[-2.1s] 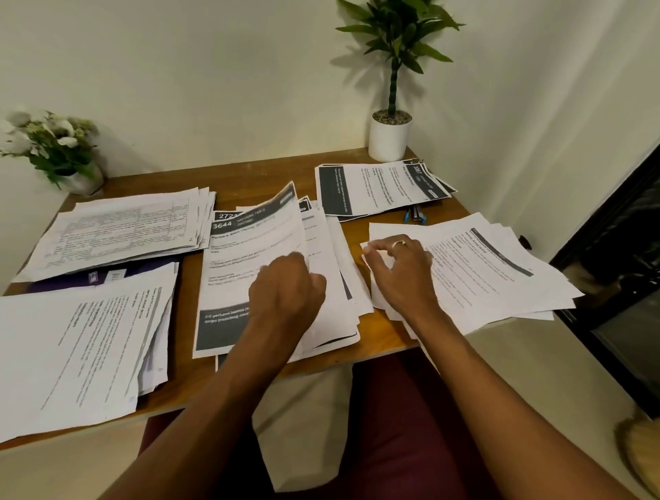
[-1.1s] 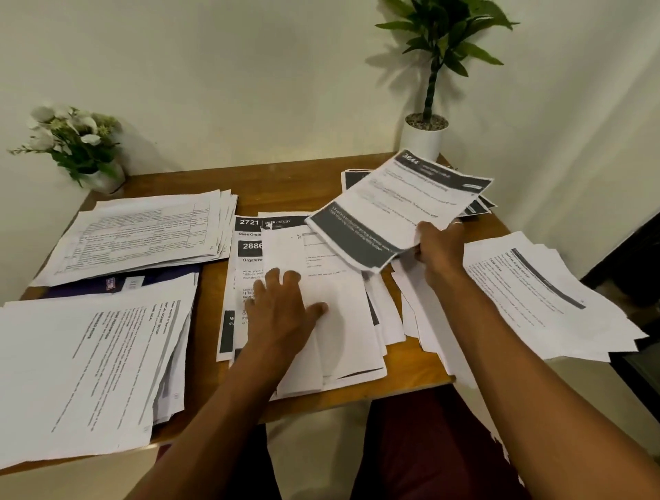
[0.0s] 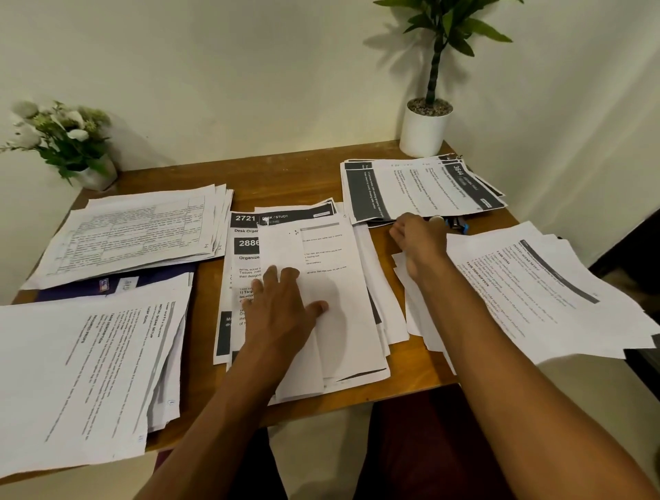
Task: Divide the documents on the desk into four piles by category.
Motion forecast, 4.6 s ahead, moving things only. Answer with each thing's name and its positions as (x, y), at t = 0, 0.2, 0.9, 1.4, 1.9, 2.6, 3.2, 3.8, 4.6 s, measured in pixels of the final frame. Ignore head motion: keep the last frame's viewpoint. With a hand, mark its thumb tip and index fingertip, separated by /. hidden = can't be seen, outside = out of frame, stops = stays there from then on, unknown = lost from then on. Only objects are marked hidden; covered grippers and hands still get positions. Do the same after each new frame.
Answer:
stapled document with gray header: (320, 304) (320, 304) (303, 305) (302, 308) (311, 304) (340, 291) (225, 301) (71, 371) (64, 385)
left hand: (325, 303)/(294, 273) (316, 299)/(289, 266) (264, 258)/(242, 221) (243, 261)/(225, 224) (257, 280)/(245, 243) (251, 251)/(260, 247) (180, 246)/(182, 265) (94, 298)/(72, 313) (84, 303)/(104, 276)
right hand: (399, 222)/(415, 207) (391, 212)/(406, 199) (358, 243)/(366, 228) (351, 240)/(392, 204) (362, 250)/(369, 235) (371, 248)/(372, 229) (299, 264)/(299, 238) (219, 294)/(212, 255) (142, 366)/(138, 356)

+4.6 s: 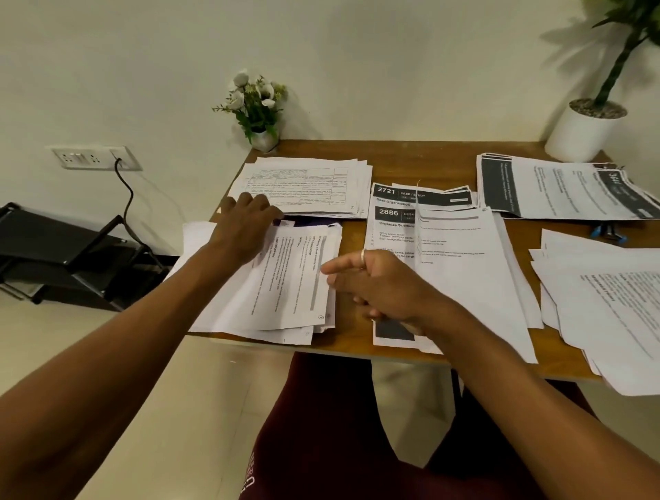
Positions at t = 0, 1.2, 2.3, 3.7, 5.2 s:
stapled document with gray header: (258, 280) (243, 276) hidden hidden hidden
stapled document with gray header: (466, 276) (440, 258) (275, 270) (234, 276) (234, 276)
dark-banded sheet 2886: (400, 242) (400, 242) (400, 242) (439, 274) (496, 236)
left hand: (263, 230)/(278, 214) (400, 220)/(404, 215) (275, 222)/(279, 231) (408, 267)/(390, 245) (432, 208)/(438, 214)
right hand: (330, 275)/(323, 269) (481, 240)/(507, 214) (342, 283)/(339, 257) (471, 265)/(485, 244) (551, 231)/(551, 221)

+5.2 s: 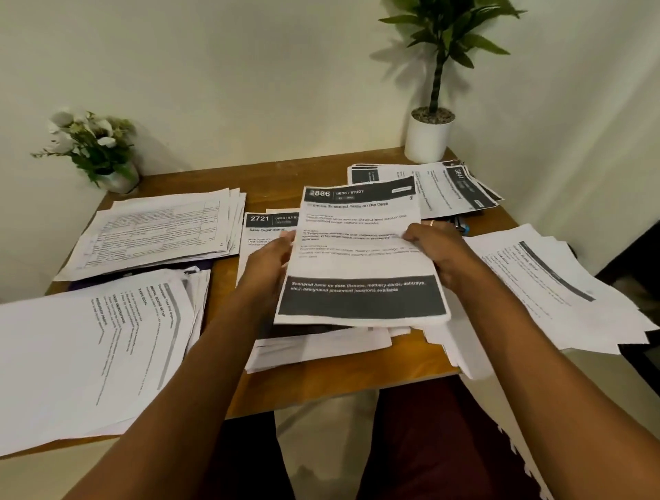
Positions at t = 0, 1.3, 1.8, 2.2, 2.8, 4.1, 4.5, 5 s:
dark-banded sheet 2886: (359, 250) (418, 189) (418, 189) (418, 189) (418, 189) hidden hidden hidden
dark-banded sheet 2721: (266, 235) (266, 235) (292, 275) (297, 276) (342, 261) (415, 189) stops
left hand: (291, 235)/(302, 238) (318, 273)/(314, 266) (293, 282)/(248, 259) (272, 279)/(230, 244) (287, 262)/(286, 253) (324, 285)/(317, 271) (326, 288)/(320, 275) (331, 293)/(324, 281)
right hand: (403, 236)/(402, 227) (415, 217)/(425, 204) (326, 266)/(341, 243) (337, 253)/(337, 247) (388, 237)/(382, 246) (421, 201)/(427, 203) (360, 237)/(362, 233) (338, 262)/(350, 241)

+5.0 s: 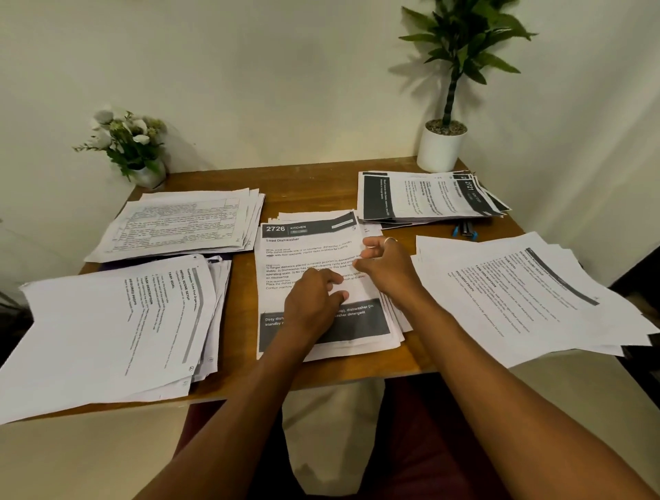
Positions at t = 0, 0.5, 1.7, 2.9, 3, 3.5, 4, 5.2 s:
dark-banded sheet 2726: (318, 280) (316, 282) (424, 211) (429, 197) stops
text sheet with thin black header: hidden hidden (331, 294) (331, 294) (331, 294) (331, 294) (327, 299) (425, 272)
left hand: (345, 288)/(338, 277) (344, 289)/(335, 276) (342, 277)/(330, 269) (347, 282)/(331, 266) (348, 282)/(331, 266) (346, 286)/(334, 274) (304, 298)/(283, 272) (366, 255)/(357, 247)
right hand: (352, 259)/(364, 241) (347, 257)/(368, 235) (449, 234)/(449, 226) (421, 217)/(416, 217) (418, 217)/(418, 217) (355, 256)/(363, 249) (342, 272)/(370, 242) (461, 256)/(462, 240)

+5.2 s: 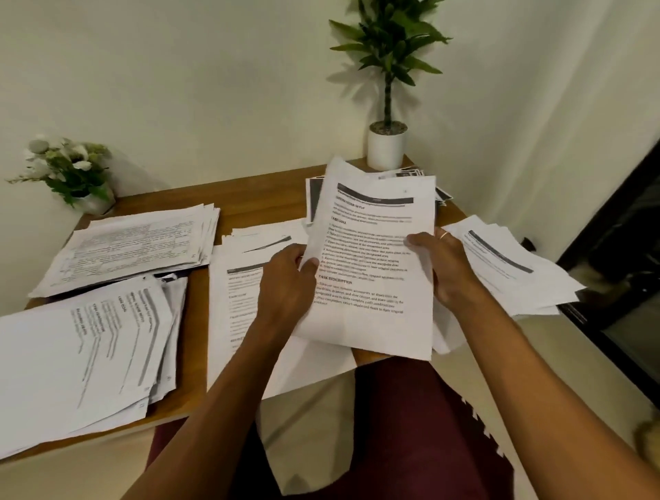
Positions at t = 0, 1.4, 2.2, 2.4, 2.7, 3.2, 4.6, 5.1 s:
text sheet with thin black header: (371, 263) (464, 274) (454, 274) (454, 274) (454, 274) (454, 274) hidden hidden
text sheet with thin black header: (247, 314) (247, 314) (247, 314) (273, 312) (273, 306) (302, 267) (465, 270) (466, 272)
left hand: (316, 253)/(308, 247) (377, 264)/(368, 239) (278, 310)/(245, 288) (276, 310)/(246, 288) (275, 306)/(239, 282) (261, 277)/(244, 263) (399, 277)/(388, 255) (286, 296)/(256, 274)
right hand: (405, 244)/(405, 229) (416, 285)/(424, 268) (306, 284)/(323, 260) (306, 283)/(318, 262) (306, 276)/(316, 277) (358, 251)/(360, 249) (410, 277)/(422, 258) (334, 266)/(336, 258)

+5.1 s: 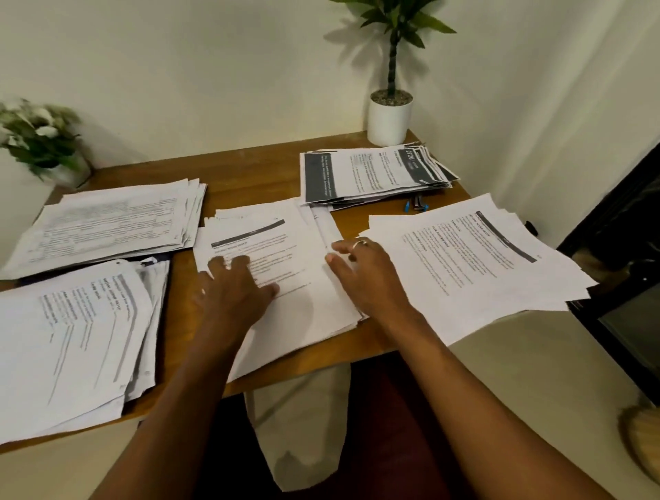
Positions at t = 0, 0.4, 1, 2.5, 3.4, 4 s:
text sheet with thin black header: (276, 289) (276, 289) (268, 274) (463, 261) (472, 262) (449, 260)
left hand: (276, 284)/(243, 260) (275, 283)/(245, 261) (243, 276)/(214, 261) (395, 251)/(379, 223) (316, 273)/(302, 256) (253, 287)/(238, 275)
right hand: (329, 254)/(332, 244) (299, 265)/(316, 236) (310, 252)/(321, 264) (525, 263)/(558, 225) (421, 266)/(425, 248) (299, 252)/(315, 226)

